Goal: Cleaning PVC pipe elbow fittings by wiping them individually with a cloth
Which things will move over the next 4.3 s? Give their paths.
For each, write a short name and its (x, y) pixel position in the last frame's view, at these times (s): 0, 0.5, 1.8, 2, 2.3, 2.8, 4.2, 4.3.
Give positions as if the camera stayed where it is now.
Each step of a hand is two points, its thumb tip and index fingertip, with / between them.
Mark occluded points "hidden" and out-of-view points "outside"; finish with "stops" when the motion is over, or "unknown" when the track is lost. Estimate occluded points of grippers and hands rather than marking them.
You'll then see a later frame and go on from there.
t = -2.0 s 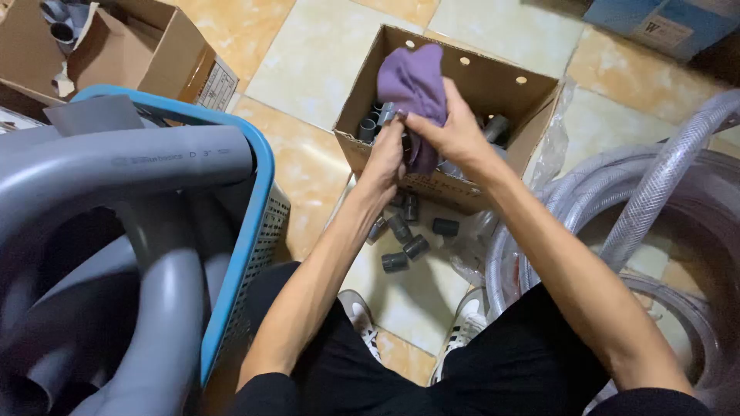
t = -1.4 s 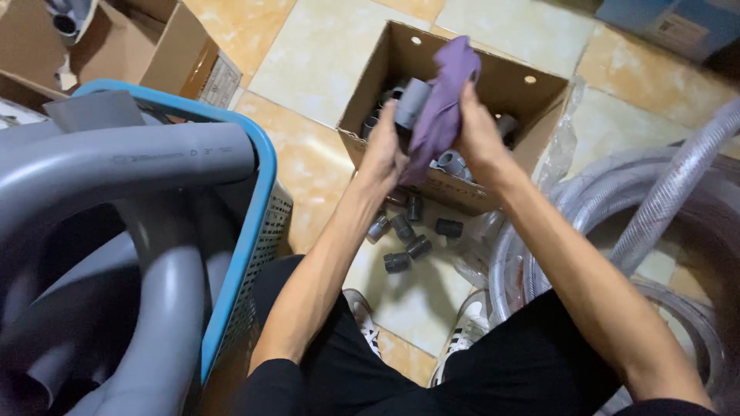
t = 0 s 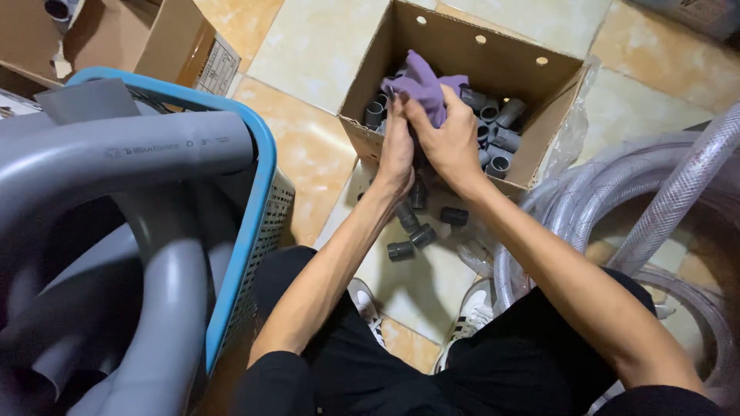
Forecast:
purple and pink cloth: (421, 88) (433, 114) (433, 99) (432, 83) (399, 101) (381, 166) (444, 100) (456, 111)
small gray PVC fitting: hidden hidden (405, 110) (401, 108) (370, 109) (368, 159) (405, 249) (405, 249)
left hand: (400, 89)/(401, 82) (424, 90)/(427, 109) (425, 100)/(423, 106) (417, 102)/(421, 110) (380, 103)/(388, 104) (356, 154)/(374, 154) (425, 104)/(423, 95) (435, 106)/(434, 100)
right hand: (404, 103)/(417, 85) (433, 91)/(439, 117) (429, 94)/(441, 118) (429, 96)/(440, 90) (408, 118)/(419, 75) (383, 169)/(375, 146) (437, 103)/(437, 85) (450, 103)/(452, 96)

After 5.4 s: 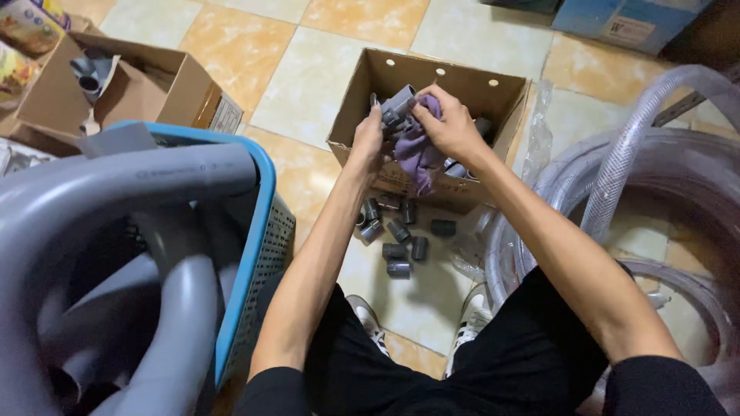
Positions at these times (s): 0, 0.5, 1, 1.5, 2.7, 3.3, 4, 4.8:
purple and pink cloth: (416, 144) (386, 96) (405, 131) (404, 130) (395, 114) (414, 118) (415, 131) (376, 213)
small gray PVC fitting: (397, 105) (388, 104) (380, 102) (371, 101) hidden (377, 104) (390, 138) (431, 211)
left hand: (380, 104)/(388, 115) (397, 102)/(405, 109) (389, 97)/(408, 107) (378, 119)/(365, 105) (364, 107)/(395, 109) (357, 111)/(366, 126) (398, 140)/(405, 157) (375, 211)/(378, 216)
right hand: (411, 112)/(410, 101) (385, 109)/(387, 72) (429, 83)/(419, 76) (408, 89)/(415, 118) (395, 96)/(388, 105) (438, 77)/(423, 81) (421, 102)/(415, 141) (380, 220)/(383, 208)

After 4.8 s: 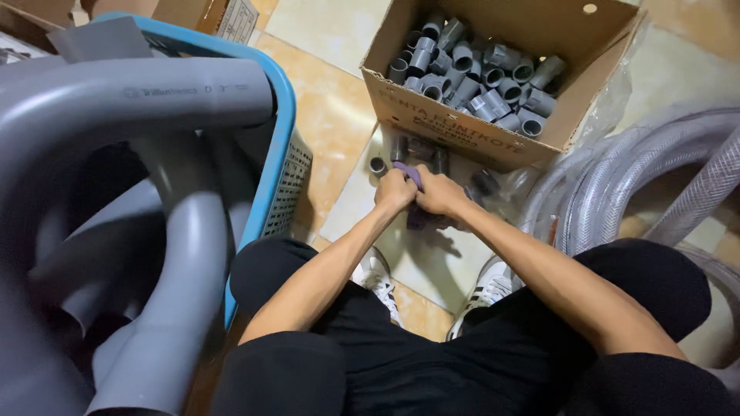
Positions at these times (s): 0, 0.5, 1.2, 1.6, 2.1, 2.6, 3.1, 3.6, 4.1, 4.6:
purple and pink cloth: (410, 183) (444, 121) (491, 161) (491, 120) (509, 87) (489, 71) (466, 83) (485, 74) (468, 88) (445, 81)
small gray PVC fitting: (481, 197) (491, 231) stops
left hand: (410, 181)/(411, 184) (438, 130)/(429, 127) (500, 116)/(486, 116) (487, 105)/(480, 99) (425, 56)/(445, 63) (517, 121)/(488, 99) (439, 54)/(418, 45) (466, 60)/(456, 13) (498, 94)/(460, 36) (411, 57)/(416, 61)
right hand: (415, 192)/(419, 177) (443, 144)/(454, 131) (488, 144)/(499, 146) (506, 113)/(513, 119) (546, 48)/outside (508, 48)/(493, 49) (454, 108)/(470, 40) (481, 67)/(503, 18) (511, 55)/(491, 84) (439, 90)/(452, 42)

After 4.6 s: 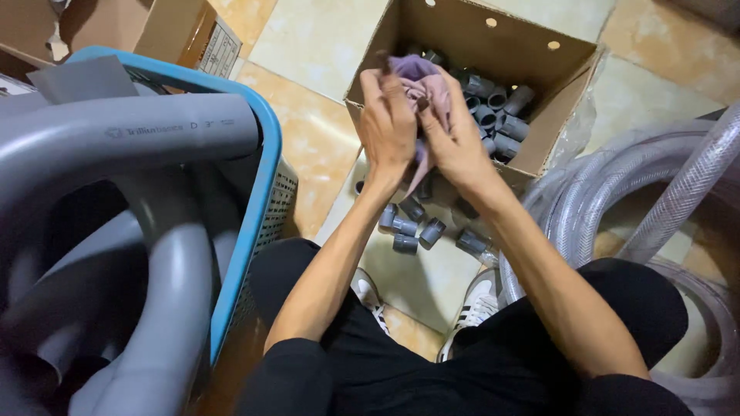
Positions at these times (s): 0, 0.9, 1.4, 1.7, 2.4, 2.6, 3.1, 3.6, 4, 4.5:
purple and pink cloth: (421, 98) (427, 159) (436, 157) (507, 64) (459, 76) (453, 65) (456, 87) (470, 110) (459, 66) (469, 113)
small gray PVC fitting: hidden (424, 109) (434, 65) (425, 64) (407, 108) (398, 95) (400, 102) (440, 86) (414, 75) (432, 90)
left hand: (388, 77)/(393, 80) (384, 81)/(422, 104) (409, 81)/(422, 86) (414, 71)/(423, 62) (410, 81)/(418, 112) (417, 86)/(418, 98) (417, 92)/(402, 127) (430, 72)/(452, 47) (403, 77)/(432, 78) (431, 95)/(436, 36)
right hand: (415, 107)/(425, 63) (419, 137)/(428, 101) (436, 106)/(419, 97) (533, 57)/outside (416, 135)/(434, 59) (437, 124)/(444, 63) (405, 154)/(448, 67) (523, 71)/(450, 63) (395, 155)/(437, 74) (549, 71)/(451, 68)

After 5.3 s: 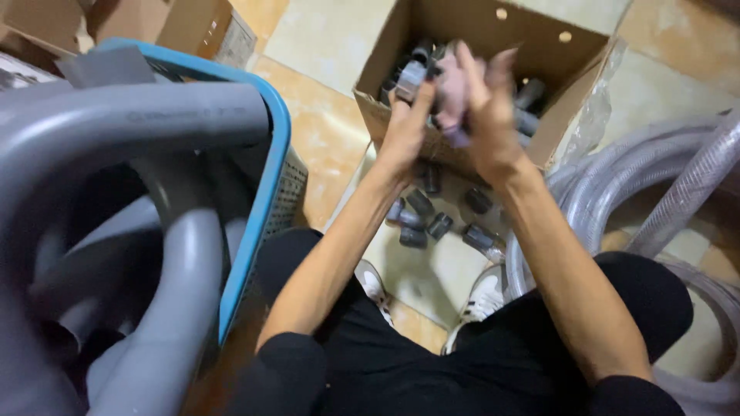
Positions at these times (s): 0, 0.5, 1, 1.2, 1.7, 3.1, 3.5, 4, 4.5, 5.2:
purple and pink cloth: (452, 95) (463, 113) (431, 112) (468, 103) (475, 98) (486, 77) (493, 99) (503, 88) (506, 84) (485, 71)
small gray PVC fitting: (413, 83) (419, 105) (408, 92) (421, 80) (430, 79) (433, 83) (453, 92) (461, 92) (461, 96) (426, 100)
left hand: (427, 85)/(427, 79) (412, 92)/(422, 81) (400, 76)/(420, 94) (430, 111)/(439, 43) (427, 100)/(436, 106) (432, 89)/(438, 95) (436, 94)/(445, 57) (432, 105)/(446, 58) (433, 109)/(453, 61) (431, 96)/(432, 73)
right hand: (512, 60)/(455, 42) (506, 81)/(471, 53) (452, 103)/(481, 39) (558, 52)/(446, 56) (437, 109)/(506, 42) (469, 82)/(504, 14) (521, 41)/(470, 65) (553, 42)/(503, 33) (551, 42)/(496, 40) (475, 75)/(459, 50)

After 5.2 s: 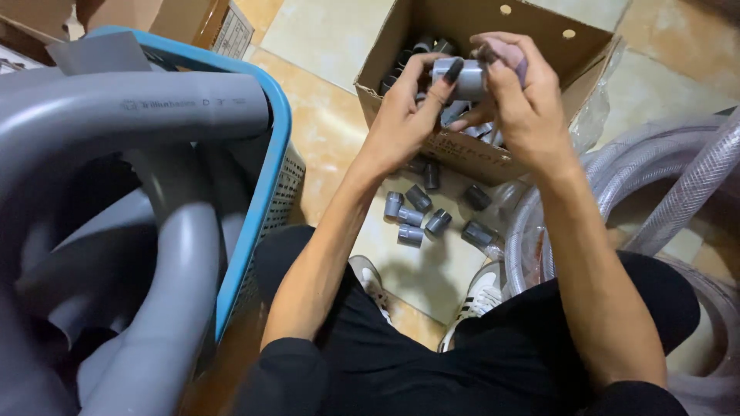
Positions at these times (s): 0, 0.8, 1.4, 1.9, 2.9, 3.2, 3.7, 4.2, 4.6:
purple and pink cloth: (504, 60) (449, 109) (434, 141) (440, 135) (464, 89) (467, 76) (484, 69) (460, 117) (458, 128)
small gray PVC fitting: (459, 79) (403, 128) (402, 166) (386, 188) stops
small gray PVC fitting: hidden hidden hidden hidden hidden (432, 94) (439, 74) (428, 106) (427, 119)
left hand: (447, 84)/(448, 61) (404, 109)/(406, 107) (405, 184)/(393, 175) (406, 151)/(397, 150) (425, 65)/(430, 56) (409, 68)/(410, 61) (420, 60)/(432, 66) (414, 78)/(425, 99) (410, 89)/(421, 107)
right hand: (494, 64)/(479, 38) (415, 140)/(430, 114) (412, 183)/(419, 162) (406, 150)/(408, 139) (430, 88)/(437, 93) (442, 88)/(441, 83) (485, 73)/outside (466, 139)/(449, 57) (449, 150)/(465, 59)

